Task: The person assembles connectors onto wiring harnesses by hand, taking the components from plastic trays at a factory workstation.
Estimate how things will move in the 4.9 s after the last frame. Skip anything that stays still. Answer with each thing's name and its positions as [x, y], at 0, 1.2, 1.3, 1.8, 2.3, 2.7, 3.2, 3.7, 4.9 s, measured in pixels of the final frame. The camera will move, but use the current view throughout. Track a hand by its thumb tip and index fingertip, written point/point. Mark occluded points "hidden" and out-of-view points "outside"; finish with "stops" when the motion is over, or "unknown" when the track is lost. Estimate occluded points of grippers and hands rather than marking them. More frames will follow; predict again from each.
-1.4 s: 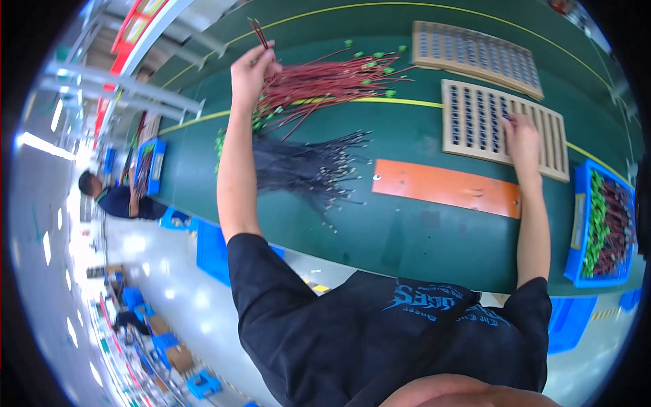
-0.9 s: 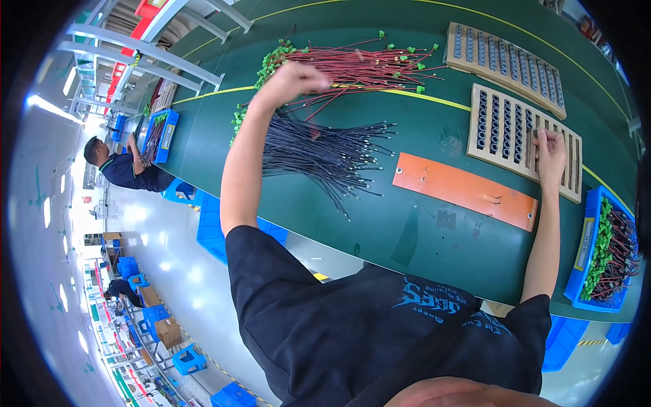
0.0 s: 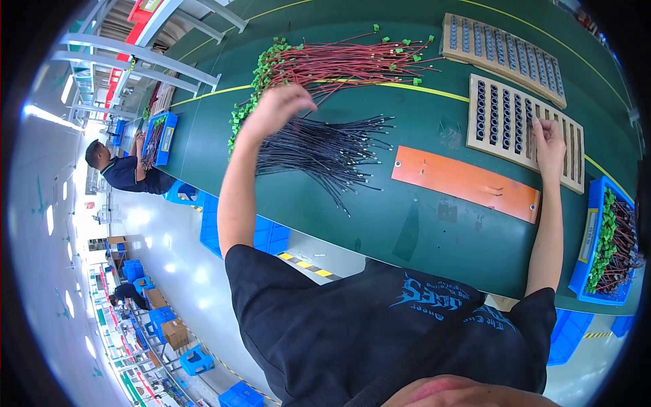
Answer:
red and black wire pair with green connectors: [295, 120] [478, 161] [478, 162] [481, 167] [482, 173] [485, 180] [484, 179] [480, 175] [470, 177]
dark cylindrical ferrite core: hidden hidden [497, 171] [503, 170] [515, 176] [512, 179] [465, 181] [458, 178] [450, 180]
left hand: [308, 102]/[309, 103] [473, 164]/[469, 165] [477, 165]/[474, 164] [477, 172]/[480, 164] [473, 176]/[480, 144] [466, 183]/[457, 191] [435, 189]/[438, 184] [405, 167]/[411, 157] [402, 181]/[405, 169]
right hand: [535, 119]/[538, 124] [502, 177]/[506, 154] [495, 177]/[500, 154] [516, 173]/[509, 158] [528, 180]/[519, 158] [517, 179]/[502, 173] [476, 181]/[460, 174] [467, 176]/[453, 170] [458, 177]/[444, 173]

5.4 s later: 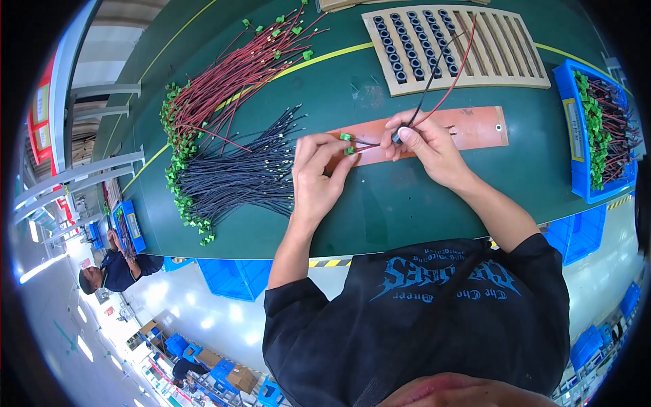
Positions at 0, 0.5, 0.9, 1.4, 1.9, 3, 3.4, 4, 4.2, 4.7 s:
red and black wire pair with green connectors: [419, 116] [375, 103] [448, 91] [435, 97] [422, 108] [415, 125] [438, 113] [430, 113] stops
dark cylindrical ferrite core: [400, 137] [401, 134] [401, 135] [403, 134] [429, 124] [430, 115] [429, 125] [428, 122] [426, 124] [422, 126]
left hand: [346, 155]/[347, 145] [316, 88]/[321, 78] [371, 87]/[385, 71] [397, 99]/[396, 93] [400, 106]/[398, 101] [427, 130]/[422, 124] [425, 127]/[415, 126] [423, 131]/[414, 133] [420, 133]/[411, 134] [416, 135]/[408, 127]
right hand: [403, 130]/[389, 128] [396, 135]/[391, 139] [402, 129]/[391, 131] [401, 132]/[393, 130] [431, 127]/[433, 115] [441, 112]/[434, 106] [434, 120]/[429, 110] [440, 118]/[436, 111] [440, 116]/[434, 107] [450, 116]/[449, 112]

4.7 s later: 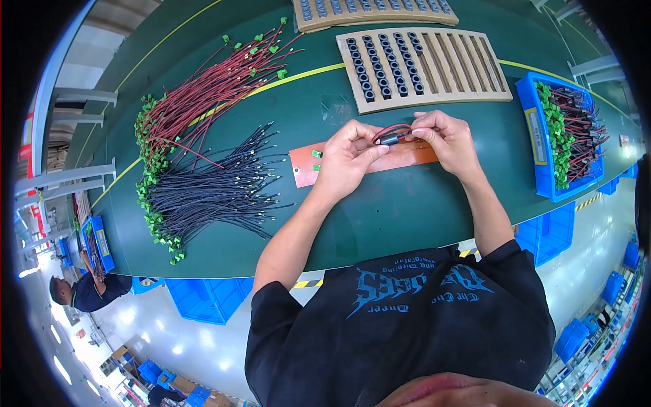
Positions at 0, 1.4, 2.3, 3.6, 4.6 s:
red and black wire pair with green connectors: [392, 128] [391, 137] [381, 156] [415, 144] [414, 146]
dark cylindrical ferrite core: [389, 139] [390, 149] [390, 153] [410, 154] [409, 152]
left hand: [383, 149]/[375, 141] [382, 157]/[383, 152] [389, 160]/[390, 145] [410, 153]/[412, 149] [410, 154]/[406, 155]
right hand: [414, 129]/[414, 126] [408, 133]/[402, 145] [437, 136]/[430, 122] [429, 138]/[422, 134] [431, 139]/[415, 135]

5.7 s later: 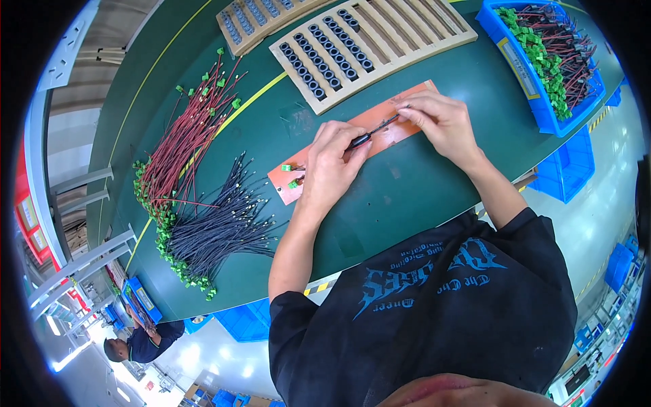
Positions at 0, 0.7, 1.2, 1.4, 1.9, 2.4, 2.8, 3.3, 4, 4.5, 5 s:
red and black wire pair with green connectors: [368, 134] [372, 132] [375, 131] [374, 130] [359, 137] [364, 137] [380, 126] [358, 136] [374, 128] [364, 128] [365, 135]
dark cylindrical ferrite core: [359, 140] [365, 136] [368, 134] [368, 133] [368, 133] [370, 135] [376, 129] hidden hidden [375, 122] [378, 127]
left hand: [368, 147]/[364, 131] [368, 142]/[363, 135] [368, 143]/[367, 135] [367, 140]/[368, 132] [373, 139]/[361, 127] [372, 138]/[369, 129] [378, 133]/[374, 124] [340, 128]/[315, 99] [362, 115]/[357, 99] [368, 128]/[364, 115] [369, 144]/[361, 130]
right hand: [405, 112]/[401, 109] [411, 101]/[415, 99] [411, 100]/[415, 100] [414, 99]/[418, 99] [416, 100]/[419, 99] [414, 102]/[417, 101] [416, 100]/[421, 99] [382, 137]/[372, 114] [387, 124]/[384, 115] [405, 100]/[406, 95] [405, 112]/[407, 106]

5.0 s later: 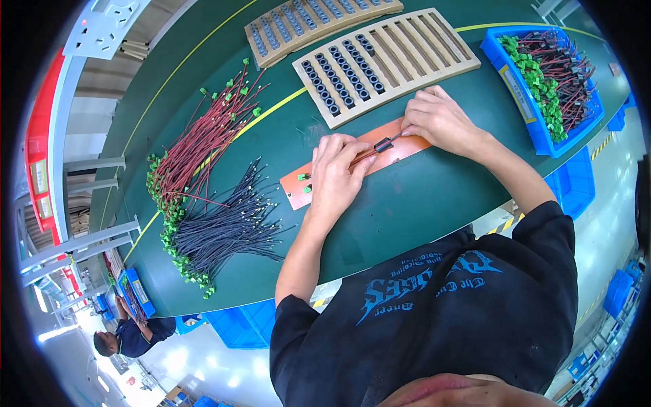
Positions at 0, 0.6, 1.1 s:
dark cylindrical ferrite core: [382, 146] [376, 145] [362, 159]
left hand: [373, 160]/[367, 147] [375, 154]/[375, 137] [364, 171]/[360, 151]
right hand: [408, 132]/[410, 128] [409, 132]/[408, 119] [388, 136]/[373, 131]

